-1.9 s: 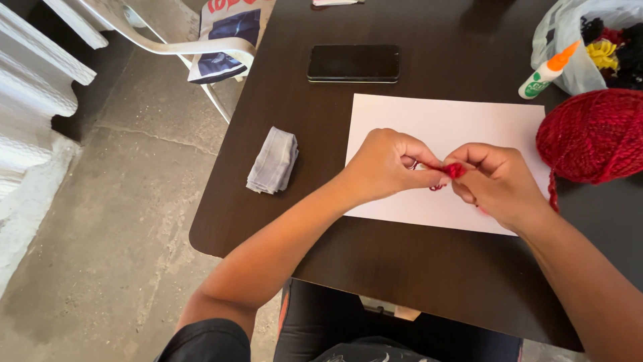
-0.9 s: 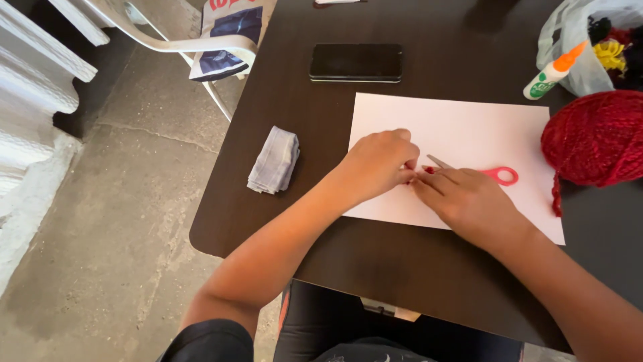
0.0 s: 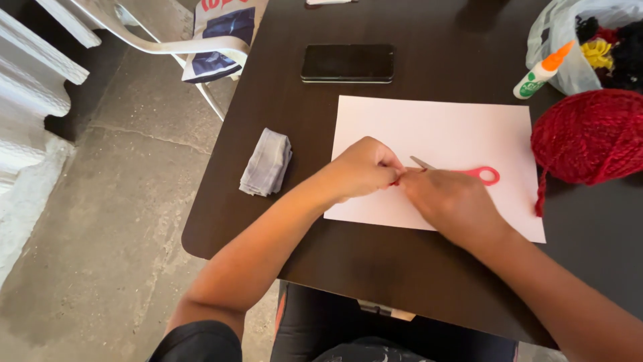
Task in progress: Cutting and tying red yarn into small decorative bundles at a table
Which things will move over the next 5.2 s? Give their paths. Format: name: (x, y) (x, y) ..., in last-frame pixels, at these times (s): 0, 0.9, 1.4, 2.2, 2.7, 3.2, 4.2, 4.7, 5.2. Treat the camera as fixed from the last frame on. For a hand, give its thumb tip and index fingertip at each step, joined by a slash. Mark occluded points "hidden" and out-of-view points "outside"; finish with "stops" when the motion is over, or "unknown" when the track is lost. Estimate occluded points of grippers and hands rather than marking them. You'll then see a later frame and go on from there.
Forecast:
small red yarn bundle: (398, 180) (428, 173) (427, 160) (436, 171) (438, 169) (444, 165) (452, 160) (447, 166) (445, 156)
left hand: (394, 177)/(402, 181) (418, 164)/(426, 161) (426, 164)/(425, 163) (433, 162)/(432, 159) (435, 159)/(433, 160) (438, 154)/(440, 157) (427, 161)/(422, 164) (437, 156)/(428, 162) (434, 154)/(428, 157)
right hand: (418, 181)/(415, 185) (437, 152)/(435, 150) (431, 167)/(439, 156) (450, 172)/(448, 176) (448, 162)/(447, 165) (430, 173)/(443, 159) (442, 159)/(449, 160) (447, 158)/(444, 151) (467, 146)/(449, 156)

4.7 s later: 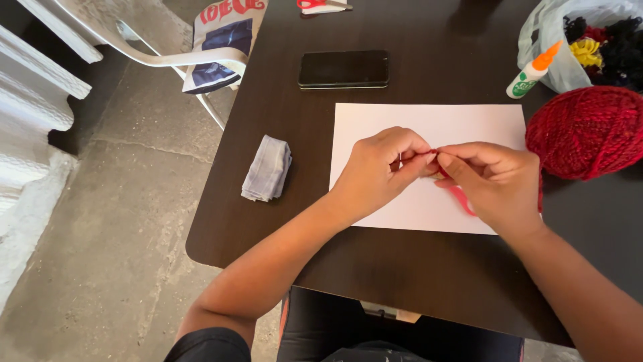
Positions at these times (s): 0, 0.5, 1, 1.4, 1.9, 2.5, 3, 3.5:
small red yarn bundle: (440, 166) (438, 157) (430, 148) (419, 148) (439, 177) (433, 154) (428, 157) (444, 97)
left hand: (429, 157)/(422, 163) (427, 155)/(422, 158) (432, 159)/(418, 161) (410, 144)/(399, 148) (431, 170)/(423, 179) (443, 164)/(437, 172) (434, 162)/(408, 181) (444, 103)/(437, 125)
right hand: (441, 159)/(438, 152) (459, 146)/(443, 156) (425, 172)/(425, 169) (464, 155)/(468, 166) (464, 152)/(472, 165) (473, 150)/(476, 166) (473, 150)/(479, 167) (465, 145)/(468, 150)

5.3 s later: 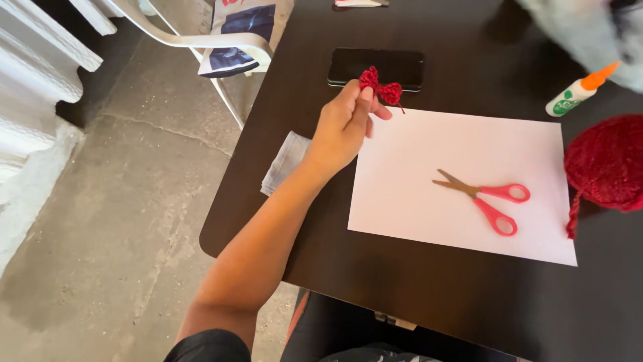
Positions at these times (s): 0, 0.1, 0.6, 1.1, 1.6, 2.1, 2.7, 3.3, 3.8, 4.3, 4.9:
small red yarn bundle: (380, 87) (379, 86) (396, 113) (460, 42) (483, 16) (521, 62) (506, 56) stops
white plastic bag of yarn pieces: hidden (547, 29) (490, 81) (503, 66) (511, 57) stops
glue bottle with orange cap: (579, 92) (579, 92) (579, 92) (579, 92) (579, 92) (602, 97) (638, 88) stops
ball of red yarn: (610, 163) (610, 163) (610, 163) (610, 163) (610, 163) (610, 163) (610, 163) (631, 147) outside (637, 166) (635, 176)
left hand: (365, 92)/(373, 111) (364, 91)/(371, 110) (382, 111)/(376, 126) (442, 41)/(446, 63) (473, 19)/(457, 37) (487, 75)/(504, 45) (504, 113)/(498, 120) (526, 205)/(523, 146) (527, 140)/(545, 153) outside/(427, 10) (428, 102)/(449, 108)

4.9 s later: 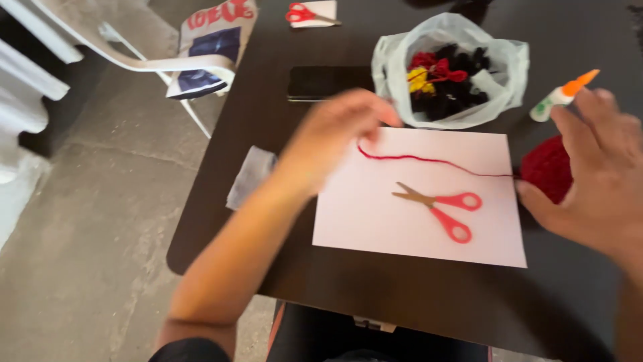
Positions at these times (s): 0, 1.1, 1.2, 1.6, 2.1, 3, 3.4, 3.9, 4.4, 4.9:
ball of red yarn: (558, 173) (596, 153) stops
looped length of red yarn: hidden (426, 168) (408, 153) (429, 164) (449, 128) (455, 112) (465, 176) (456, 170) (446, 136) (446, 93)
left hand: (375, 117)/(394, 122) (424, 188)/(439, 180) (418, 165)/(429, 149) (418, 179)/(441, 156) (418, 143)/(454, 138) (444, 133)/(472, 90) (431, 184)/(484, 176) (421, 175)/(472, 177) (406, 151)/(424, 151) (445, 101)/(468, 111)
right hand: (523, 193)/(554, 114) (449, 149)/(438, 149) (440, 170)/(419, 165) (446, 168)/(442, 173) (462, 159)/(461, 166) (435, 171)/(439, 175) (494, 137)/(493, 128) (507, 128)/(495, 127) (468, 151)/(468, 156) (480, 139)/(468, 127)

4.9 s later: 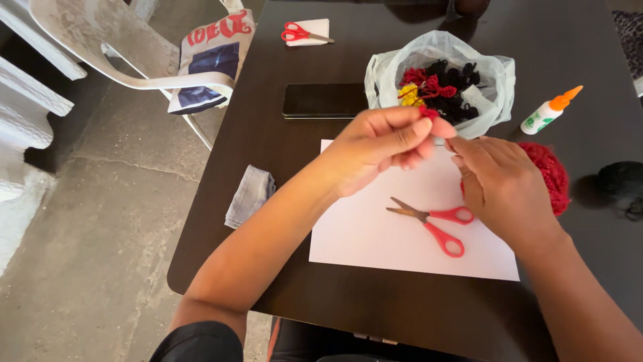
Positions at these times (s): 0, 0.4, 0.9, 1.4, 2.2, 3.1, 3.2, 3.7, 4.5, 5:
large pink-handled scissors: (426, 217) (426, 217) (427, 216) (417, 202) (450, 160) (400, 228) stops
looped length of red yarn: (427, 118) (390, 97) (378, 102) (383, 112) (425, 147) (383, 98) (395, 102) (396, 108) (412, 151) (437, 157)
left hand: (425, 126)/(449, 134) (389, 90)/(401, 112) (371, 97)/(369, 122) (379, 110)/(367, 134) (422, 148)/(408, 170) (384, 93)/(382, 115) (395, 101)/(394, 122) (399, 99)/(400, 118) (418, 133)/(422, 143) (443, 150)/(459, 162)
right hand: (466, 156)/(454, 145) (450, 209)/(455, 218) (455, 235)/(458, 220) (434, 249)/(449, 234) (473, 212)/(429, 218) (435, 235)/(436, 233) (438, 224)/(429, 228) (452, 175)/(441, 176) (461, 189)/(454, 196) (472, 163)/(478, 152)

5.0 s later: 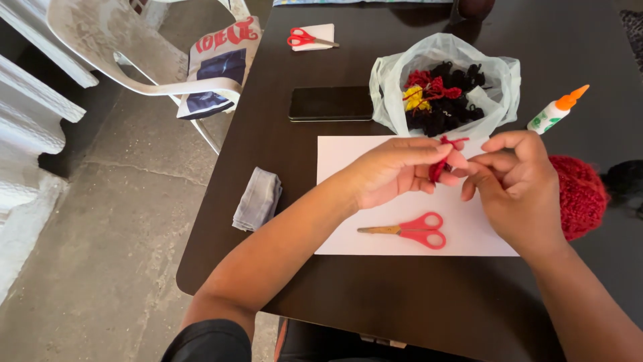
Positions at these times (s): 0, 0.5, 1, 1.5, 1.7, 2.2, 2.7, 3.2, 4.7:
large pink-handled scissors: (403, 229) (403, 229) (403, 229) (403, 229) (403, 229) (403, 229) (403, 229) (403, 229) (444, 243)
looped length of red yarn: (441, 158) (459, 184) (452, 177) (450, 158) (450, 158) (445, 151) (437, 164) (427, 150) (416, 144)
left hand: (447, 150)/(463, 163) (466, 179)/(480, 193) (453, 162)/(468, 172) (448, 147)/(456, 156) (449, 146)/(459, 157) (449, 151)/(457, 159) (449, 161)/(450, 166) (441, 155)/(436, 157) (428, 154)/(420, 156)
right hand: (477, 164)/(482, 153) (458, 179)/(461, 166) (440, 201)/(446, 150) (439, 179)/(451, 165) (435, 176)/(440, 163) (452, 173)/(448, 176) (473, 162)/(472, 167) (448, 182)/(442, 177) (441, 288)/(434, 290)

